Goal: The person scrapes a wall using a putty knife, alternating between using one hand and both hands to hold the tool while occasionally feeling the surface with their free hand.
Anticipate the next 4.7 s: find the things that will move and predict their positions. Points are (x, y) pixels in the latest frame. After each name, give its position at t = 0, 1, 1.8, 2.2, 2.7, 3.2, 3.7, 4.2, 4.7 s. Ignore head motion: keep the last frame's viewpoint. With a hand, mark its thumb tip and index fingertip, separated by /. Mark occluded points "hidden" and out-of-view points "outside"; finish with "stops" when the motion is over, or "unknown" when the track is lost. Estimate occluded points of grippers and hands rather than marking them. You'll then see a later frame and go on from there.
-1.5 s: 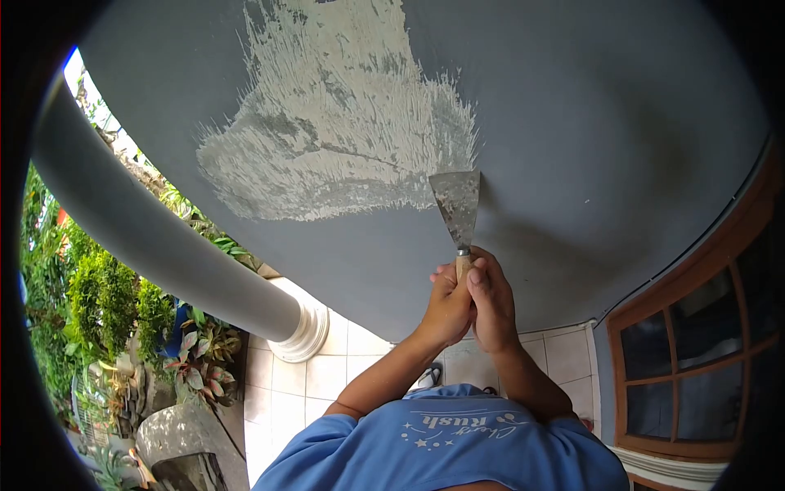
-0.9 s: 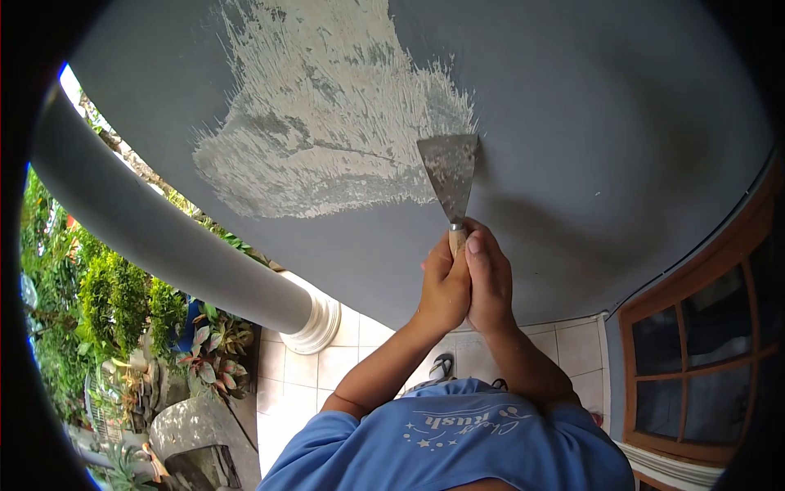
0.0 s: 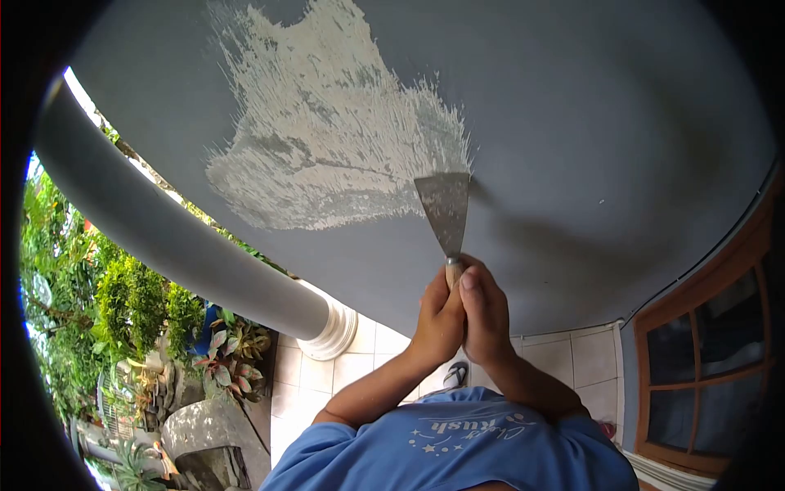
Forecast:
metal putty knife with wooden handle: (448, 226) (446, 221) (442, 229) (457, 198) (449, 223) (456, 206) (471, 177) (440, 240) (450, 228)
left hand: (466, 268)/(475, 276) (456, 263)/(467, 270) (459, 273)/(467, 281) (467, 245)/(475, 255) (464, 270)/(474, 270) (470, 257)/(477, 261) (480, 232)/(486, 241) (449, 280)/(456, 286) (461, 267)/(470, 272)
right hand: (465, 277)/(450, 261) (455, 264)/(437, 255) (453, 279)/(437, 268) (464, 253)/(445, 244) (460, 271)/(444, 261) (468, 255)/(450, 246) (475, 236)/(454, 228) (446, 282)/(429, 276) (461, 266)/(443, 260)

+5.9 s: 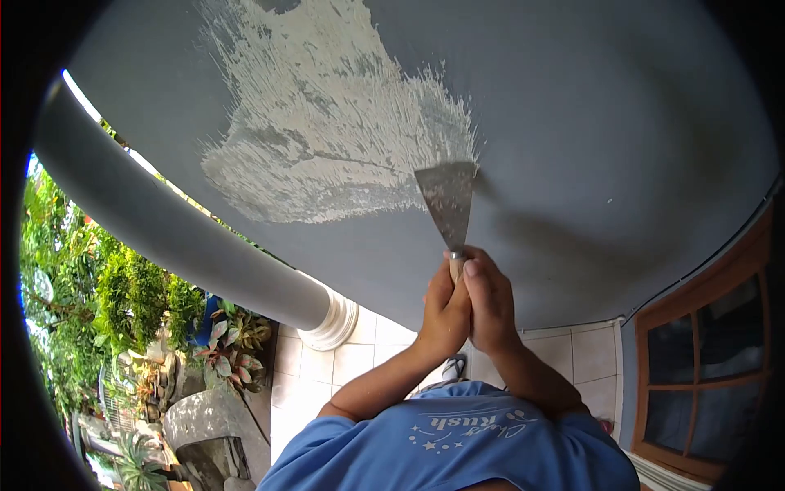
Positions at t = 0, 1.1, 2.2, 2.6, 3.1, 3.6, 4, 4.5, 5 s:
metal putty knife with wooden handle: (451, 218) (448, 219) (440, 194) (407, 188) (430, 213) (442, 220) (447, 212) (455, 171) (460, 226)
left hand: (468, 262)/(478, 259) (465, 257)/(477, 258) (455, 240)/(463, 245) (417, 241)/(444, 256) (454, 246)/(473, 281) (462, 248)/(473, 281) (476, 236)/(479, 272) (483, 211)/(490, 251) (482, 252)/(489, 285)
right hand: (466, 265)/(448, 258) (467, 258)/(444, 253) (459, 237)/(435, 234) (517, 81)/(510, 27) (501, 71)/(494, 3) (520, 80)/(507, 7) stops

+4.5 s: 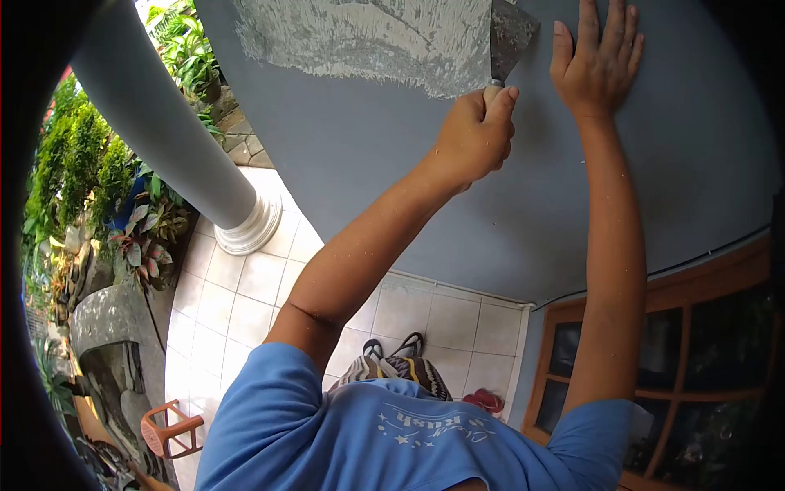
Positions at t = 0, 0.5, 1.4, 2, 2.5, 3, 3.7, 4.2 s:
metal putty knife with wooden handle: (504, 54) (476, 105) (479, 112) (496, 57) (480, 111) (473, 95) (479, 110) (491, 65)
left hand: (512, 91)/(501, 128) (489, 132)/(479, 168) (493, 137)/(487, 171) (514, 96)/(504, 124) (489, 152)/(495, 171) (473, 138)/(475, 165) (492, 145)/(487, 172) (493, 105)/(482, 137)

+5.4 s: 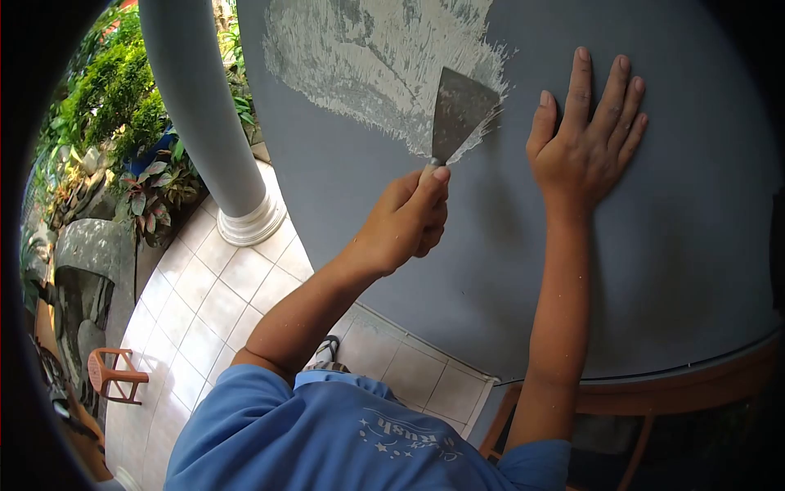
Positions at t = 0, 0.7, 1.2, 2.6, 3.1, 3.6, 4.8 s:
metal putty knife with wooden handle: (451, 124) (469, 110) (457, 77) (462, 98) (442, 137) (446, 138) (450, 147)
left hand: (451, 158)/(443, 196) (446, 147)/(444, 168) (454, 126)/(432, 161) (453, 148)/(432, 172) (441, 183)/(422, 198) (436, 180)/(418, 197) (443, 191)/(429, 214)

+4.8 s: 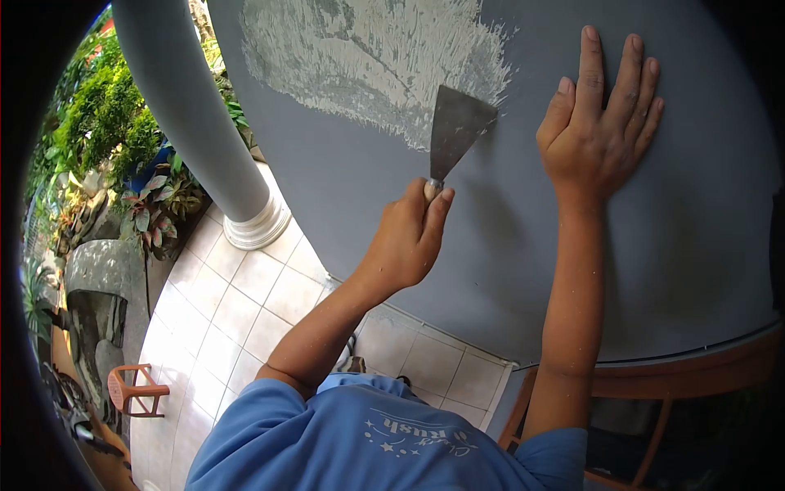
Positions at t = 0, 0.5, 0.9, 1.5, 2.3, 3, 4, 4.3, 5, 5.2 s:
metal putty knife with wooden handle: (450, 140) (446, 167) (446, 178) (451, 161) (444, 120) (433, 141) (455, 123) (437, 166) (440, 159) (457, 150)
left hand: (446, 189)/(434, 214) (453, 205)/(446, 229) (451, 209)/(444, 237) (455, 197)/(445, 227) (452, 168)/(444, 195) (443, 192)/(450, 186) (455, 189)/(456, 205) (433, 221)/(430, 234) (450, 209)/(439, 220) (457, 211)/(444, 220)
right hand: (568, 78)/(578, 31) (568, 74)/(579, 28) (567, 75)/(577, 28) (564, 78)/(576, 30) (571, 83)/(589, 34) (465, 202)/(440, 207) (441, 201)/(427, 180) (422, 229)/(412, 209) (429, 228)/(411, 209) (441, 227)/(416, 210)

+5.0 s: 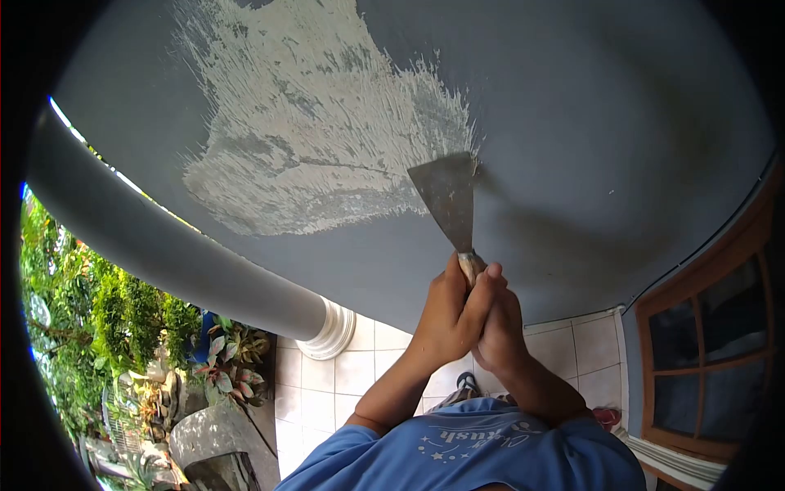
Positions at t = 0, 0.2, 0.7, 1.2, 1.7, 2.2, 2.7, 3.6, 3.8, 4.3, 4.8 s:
metal putty knife with wooden handle: (454, 214) (463, 197) (457, 195) (461, 214) (458, 180) (469, 213) (464, 207) (464, 200) (463, 178) (465, 181) (450, 175)
left hand: (494, 261)/(490, 270) (502, 261)/(494, 269) (494, 249)/(495, 263) (496, 273)/(493, 287) (493, 235)/(494, 252) (507, 272)/(501, 282) (493, 260)/(495, 267) (501, 261)/(492, 268) (501, 245)/(495, 254) (495, 246)/(487, 260) (487, 248)/(496, 248)
right hand: (484, 277)/(458, 270) (495, 272)/(463, 272) (489, 262)/(459, 256) (489, 281)/(459, 279) (491, 251)/(459, 251) (500, 286)/(467, 273) (492, 268)/(466, 263) (495, 267)/(465, 266) (497, 256)/(468, 260) (495, 254)/(464, 263) (478, 247)/(449, 239)

